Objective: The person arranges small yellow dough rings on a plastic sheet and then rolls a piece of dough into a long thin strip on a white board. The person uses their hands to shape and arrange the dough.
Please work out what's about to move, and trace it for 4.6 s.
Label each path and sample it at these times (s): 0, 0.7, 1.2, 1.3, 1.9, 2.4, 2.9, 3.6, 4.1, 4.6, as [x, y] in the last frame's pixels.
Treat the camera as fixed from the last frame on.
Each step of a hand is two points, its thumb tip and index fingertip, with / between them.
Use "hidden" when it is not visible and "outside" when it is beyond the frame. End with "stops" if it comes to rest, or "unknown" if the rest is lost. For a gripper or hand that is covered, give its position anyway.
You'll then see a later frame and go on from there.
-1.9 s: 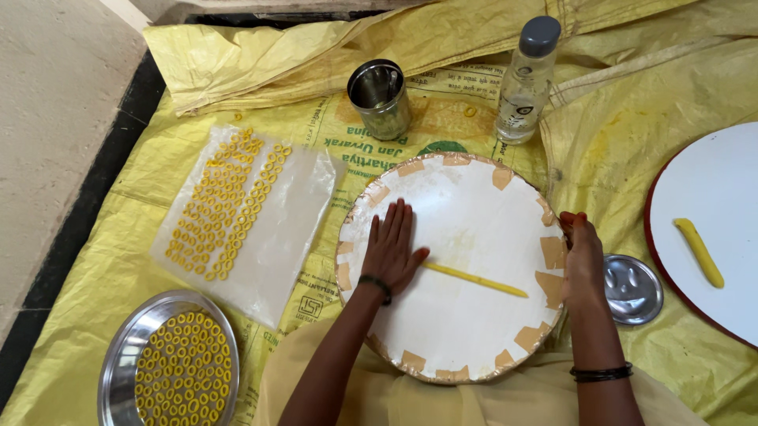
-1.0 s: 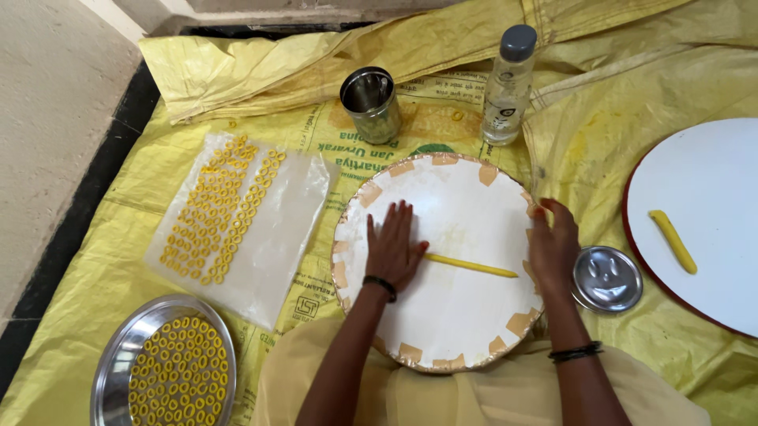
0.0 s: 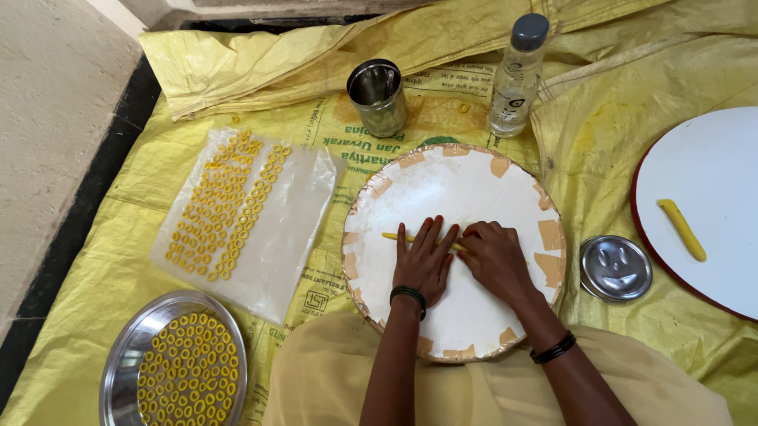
thin yellow dough strip: [448, 245] [420, 239] [421, 238] [421, 238] [415, 241] [413, 240] [419, 236] [426, 207] [422, 247] [431, 218]
short thin yellow dough piece: hidden [475, 244] [513, 225] [535, 205] [735, 203] [730, 213] [732, 206] stops
left hand: [450, 255]/[455, 224] [448, 256]/[456, 222] [447, 255]/[446, 218] [448, 255]/[445, 218] [445, 261]/[438, 222] [444, 260]/[434, 220] [453, 256]/[443, 217] [482, 185]/[457, 147] [479, 287]/[457, 237] [497, 203]/[472, 160]
right hand: [460, 256]/[461, 244] [461, 242]/[464, 236] [514, 208]/[513, 194] [538, 197]/[537, 184] [752, 193]/outside [703, 201]/[725, 187] [501, 231]/[499, 216] [521, 206]/[523, 190] [513, 207]/[513, 194] [517, 206]/[516, 192]

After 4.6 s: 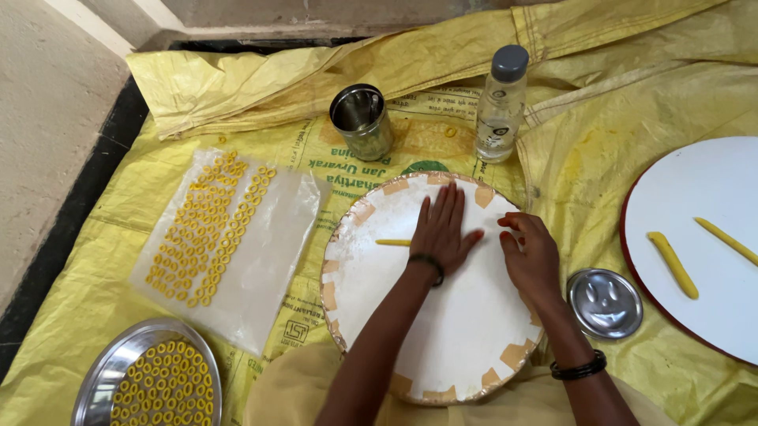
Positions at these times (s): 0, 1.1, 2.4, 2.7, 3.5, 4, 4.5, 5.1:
thin yellow dough strip: [417, 244] [422, 250] [428, 242] [423, 283] [426, 247] [422, 284] [423, 243] [420, 288]
left hand: [485, 229]/[459, 185] [460, 218]/[432, 176] [446, 199]/[418, 159] [436, 283]/[418, 237] [448, 204]/[418, 166] [470, 307]/[445, 254] [474, 207]/[444, 166] [488, 320]/[464, 266]

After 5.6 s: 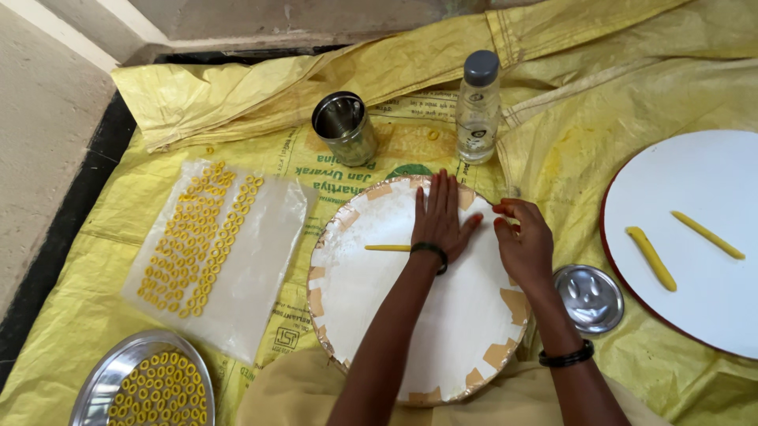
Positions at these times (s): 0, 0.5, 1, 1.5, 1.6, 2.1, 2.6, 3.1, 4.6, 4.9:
thin yellow dough strip: [412, 248] [413, 299] [422, 236] [418, 281] [418, 282] [425, 239] [418, 287] [430, 238] [427, 260] [420, 299]
left hand: [485, 211]/[451, 170] [482, 348]/[462, 289] [488, 187]/[458, 149] [461, 332]/[437, 278] [456, 334]/[437, 279] [453, 210]/[427, 173] [435, 332]/[414, 280] [450, 201]/[422, 162] [428, 236]/[405, 195] [413, 309]/[391, 263]

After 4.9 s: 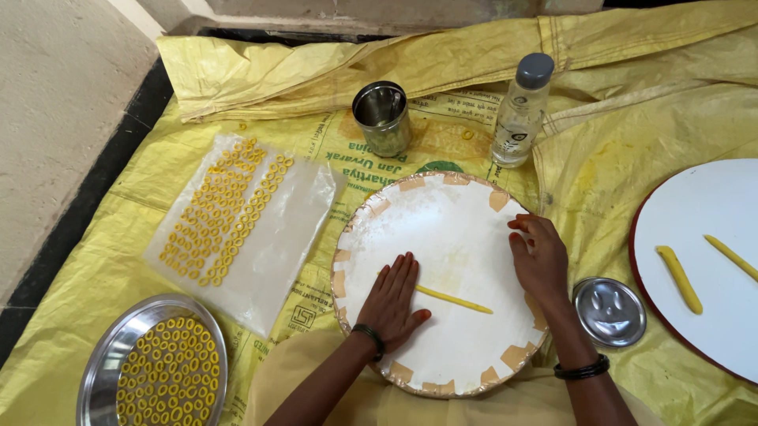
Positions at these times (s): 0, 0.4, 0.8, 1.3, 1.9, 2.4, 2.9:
thin yellow dough strip: [438, 296] [449, 244] [445, 263] [442, 257] [437, 283] [440, 267] [441, 260]
left hand: [431, 305]/[413, 257] [452, 205]/[423, 166] [447, 250]/[430, 205] [479, 242]/[454, 197] [472, 306]/[456, 254] [481, 263]/[454, 221] [337, 328]/[304, 300]
right hand: [514, 235]/[514, 221] [515, 234]/[514, 223] [515, 232]/[515, 220] [518, 232]/[517, 221] [517, 231]/[516, 221] [524, 230]/[523, 217] [537, 233]/[541, 226]

